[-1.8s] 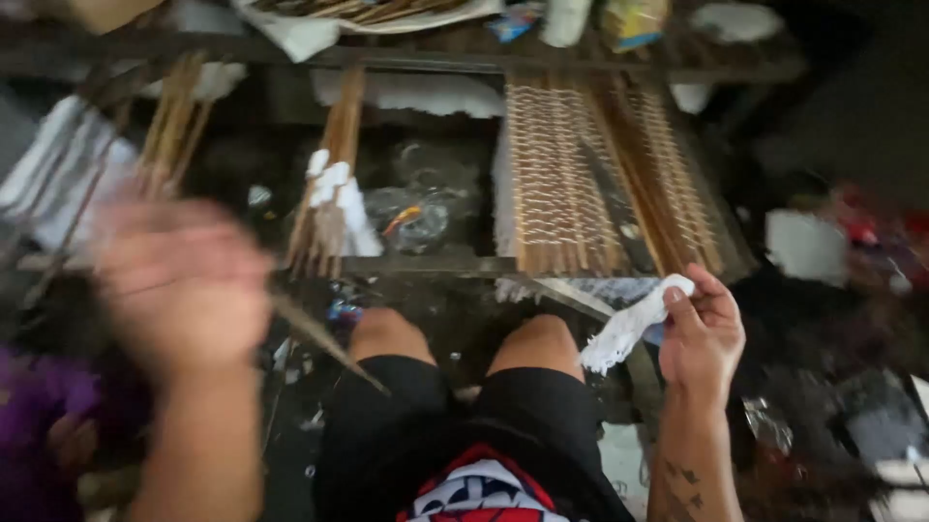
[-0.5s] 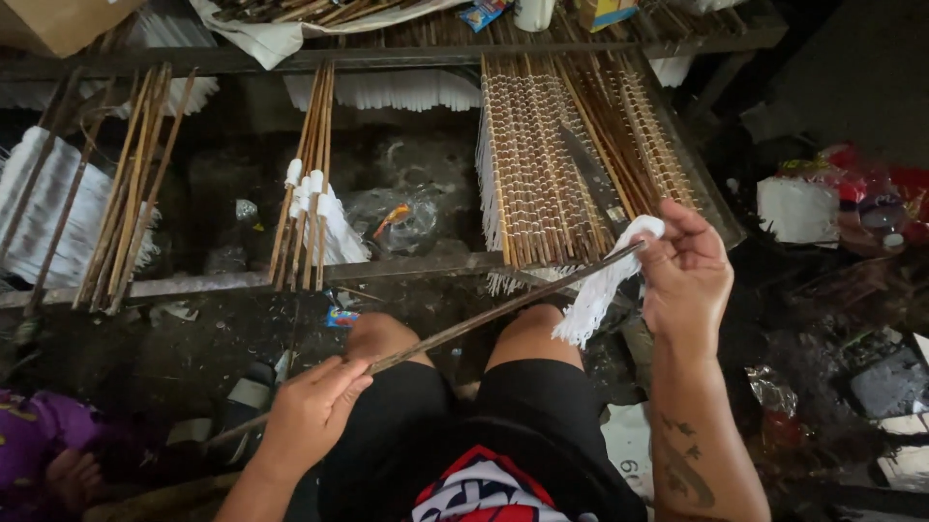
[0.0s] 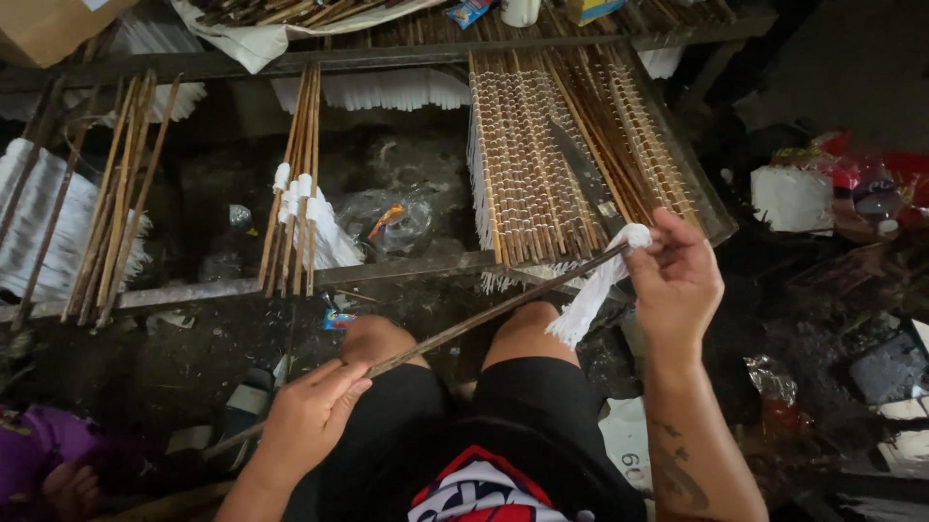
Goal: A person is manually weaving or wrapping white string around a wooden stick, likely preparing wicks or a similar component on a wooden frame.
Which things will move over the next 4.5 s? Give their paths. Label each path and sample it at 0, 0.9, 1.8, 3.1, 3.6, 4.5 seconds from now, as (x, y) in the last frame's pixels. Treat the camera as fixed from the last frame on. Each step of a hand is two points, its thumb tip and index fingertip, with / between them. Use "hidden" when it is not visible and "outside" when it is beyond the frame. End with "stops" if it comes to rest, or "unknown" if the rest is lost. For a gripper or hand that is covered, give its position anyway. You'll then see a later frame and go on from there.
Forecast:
long wooden stick: (418, 349) (457, 365) (555, 288) (459, 281) (448, 287) (461, 289)
bundle of white strings: (597, 287) (572, 365) (592, 340) (478, 343) (493, 330) (484, 340)
left hand: (364, 388)/(368, 363) (375, 389)/(392, 370) (263, 267)/(245, 255) (455, 301)/(464, 293) (498, 322)/(483, 324) (466, 309)/(467, 299)
right hand: (632, 247)/(662, 214) (618, 336)/(612, 318) (627, 322)/(626, 302) (524, 299)/(500, 278) (520, 306)/(492, 284) (506, 316)/(481, 275)

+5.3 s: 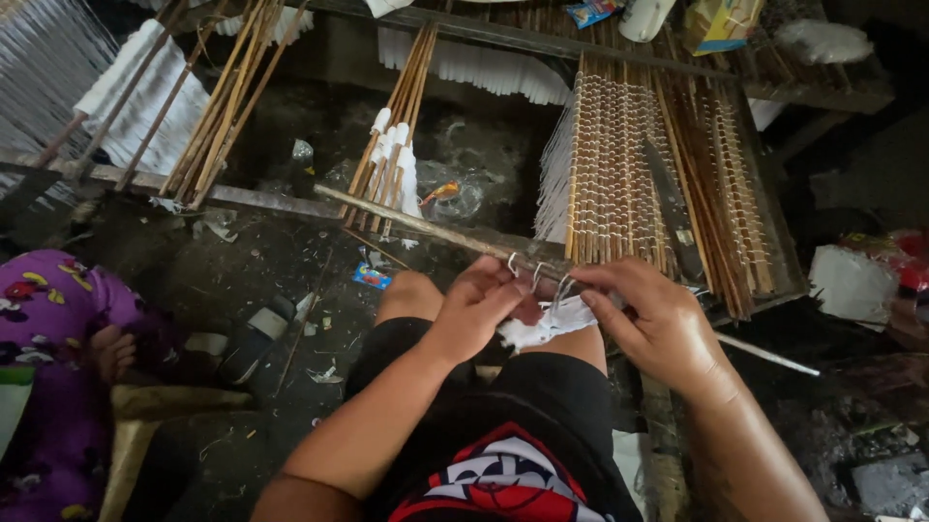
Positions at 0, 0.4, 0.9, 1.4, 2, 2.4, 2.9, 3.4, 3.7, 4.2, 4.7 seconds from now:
long wooden stick: (559, 274) (552, 273) (530, 264) (559, 280) (570, 276) (565, 288) (574, 284) (616, 208) (591, 231) (534, 255) (539, 257)
bundle of white strings: (552, 320) (550, 336) (533, 325) (522, 318) (528, 324) (542, 344) (551, 315) (608, 284) (567, 279) (567, 312) (563, 311)
left hand: (529, 285)/(533, 304) (506, 278)/(516, 287) (473, 253)/(479, 267) (409, 227)/(412, 230) (450, 237)/(424, 244) (473, 245)/(434, 247) (415, 220)/(423, 240) (394, 277)/(400, 295) (500, 295)/(496, 283) (471, 230)/(498, 229) (571, 296)/(577, 283)
right hand: (587, 294)/(574, 272) (586, 299)/(559, 274) (568, 290)/(547, 270) (595, 310)/(578, 288) (589, 302)/(585, 280) (588, 309)/(577, 285) (596, 307)/(588, 282) (643, 226)/(638, 197) (610, 252)/(589, 229) (606, 283)/(596, 265) (606, 289)/(600, 272)

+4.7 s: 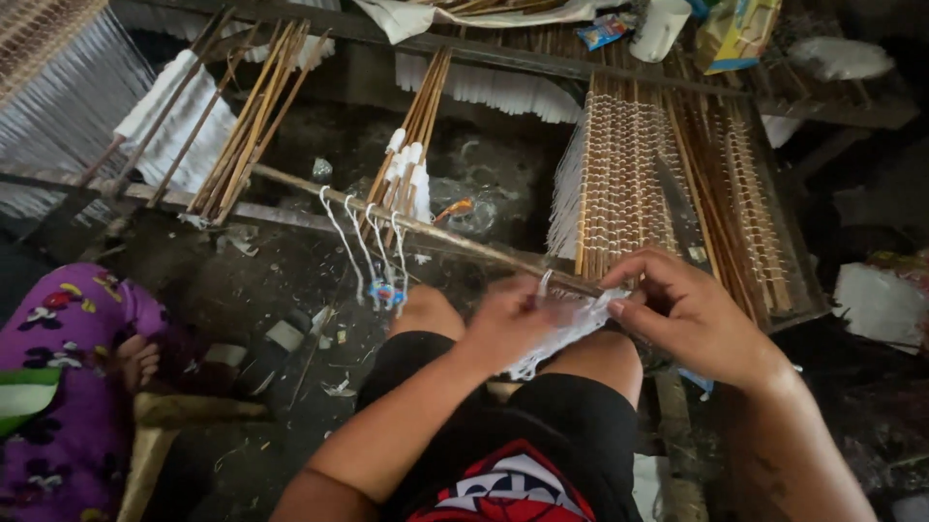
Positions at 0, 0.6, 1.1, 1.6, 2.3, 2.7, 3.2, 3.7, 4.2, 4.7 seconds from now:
long wooden stick: (544, 274) (535, 268) (528, 266) (520, 267) (517, 255) (515, 261) (544, 265) (543, 265) (533, 262) (542, 260)
bundle of white strings: (569, 328) (583, 324) (582, 330) (581, 338) (585, 338) (583, 338) (583, 331) (577, 338) (571, 331) (568, 329)
left hand: (577, 313)/(584, 301) (563, 310)/(575, 302) (535, 290)/(544, 279) (573, 326)/(582, 310) (576, 318)/(577, 305) (580, 313)/(577, 305) (557, 297)/(566, 287) (503, 276)/(522, 266) (561, 295)/(558, 284) (535, 289)/(528, 275)
right hand: (610, 307)/(605, 289) (616, 305)/(586, 273) (623, 306)/(589, 279) (620, 306)/(598, 283) (603, 309)/(600, 304) (597, 314)/(596, 306) (611, 297)/(599, 272) (617, 307)/(587, 267) (612, 305)/(603, 277) (616, 301)/(607, 278)

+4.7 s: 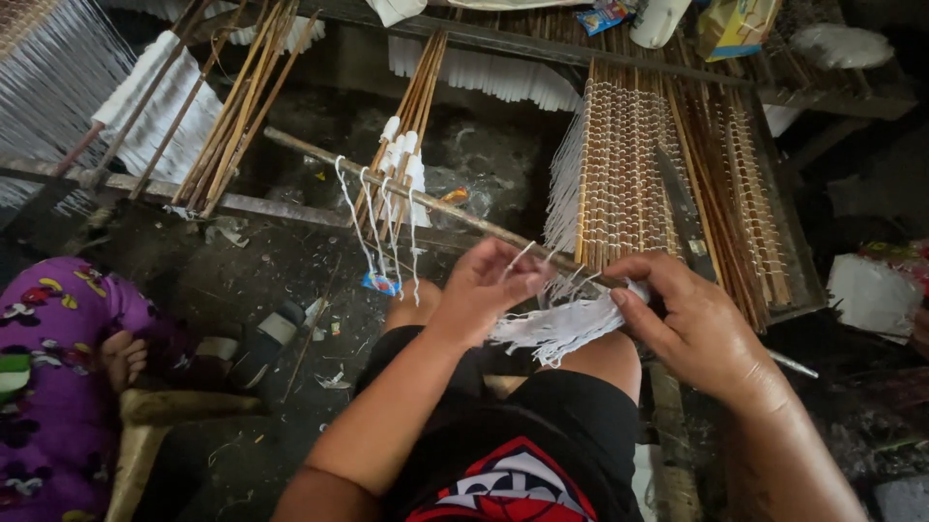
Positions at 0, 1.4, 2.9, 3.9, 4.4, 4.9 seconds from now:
long wooden stick: (543, 254) (560, 261) (493, 265) (486, 239) (479, 237) (479, 246)
left hand: (536, 283)/(528, 269) (446, 237)/(444, 245) (581, 306)/(585, 302) (561, 286)/(552, 313) (534, 277)/(546, 276) (539, 293)/(558, 300)
right hand: (619, 297)/(610, 273) (619, 300)/(600, 271) (593, 302)/(572, 270) (605, 300)/(589, 269) (606, 299)/(592, 272) (605, 302)/(574, 260)

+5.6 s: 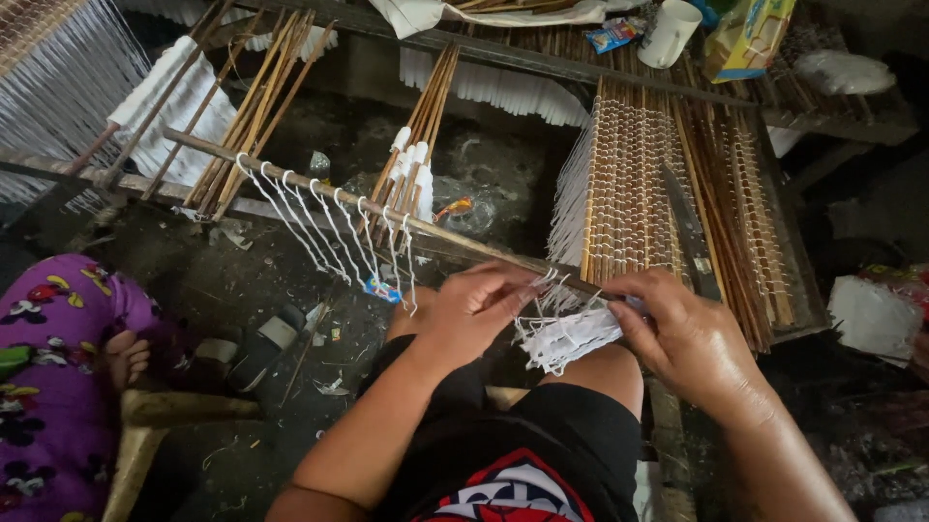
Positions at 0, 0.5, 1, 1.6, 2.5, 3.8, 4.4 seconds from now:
long wooden stick: (486, 249) (493, 248) (490, 250) (469, 244) (485, 249) (516, 247) (479, 256)
left hand: (527, 298)/(541, 285) (534, 302)/(544, 285) (528, 294)/(540, 292) (511, 268)/(508, 292) (434, 240)/(429, 248) (548, 325)/(560, 307) (586, 320)/(587, 300)
right hand: (617, 314)/(611, 283) (620, 313)/(617, 287) (617, 312)/(610, 290) (607, 317)/(577, 281) (616, 317)/(592, 287) (640, 296)/(610, 263) (611, 311)/(591, 285)

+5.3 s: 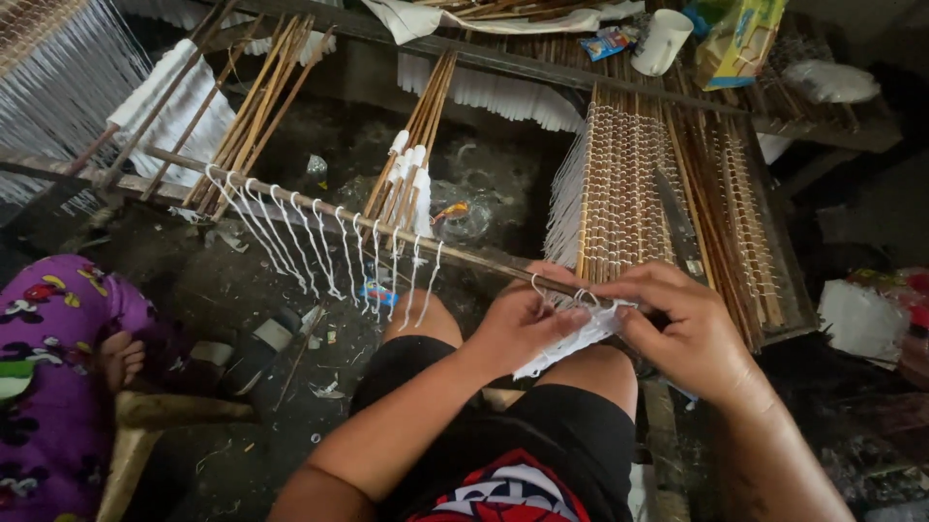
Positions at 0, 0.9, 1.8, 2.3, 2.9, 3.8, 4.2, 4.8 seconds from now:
long wooden stick: (472, 258) (463, 237) (460, 229) (434, 215) (443, 223) (489, 200) (493, 210) (483, 272)
bundle of white strings: (578, 334) (577, 342) (579, 342) (570, 330) (554, 338) (591, 313) (597, 315) (571, 348)
left hand: (569, 302)/(578, 288) (584, 318)/(586, 303) (532, 278)/(554, 277) (518, 277)/(524, 289) (455, 259)/(460, 264) (454, 289)/(452, 305) (498, 339)/(495, 344) (502, 272)/(549, 271)
right hand: (622, 311)/(599, 294) (614, 301)/(599, 280) (625, 305)/(597, 283) (603, 300)/(588, 280) (596, 305)/(591, 288) (654, 262)/(648, 237) (622, 259)/(614, 235) (582, 316)/(577, 313)

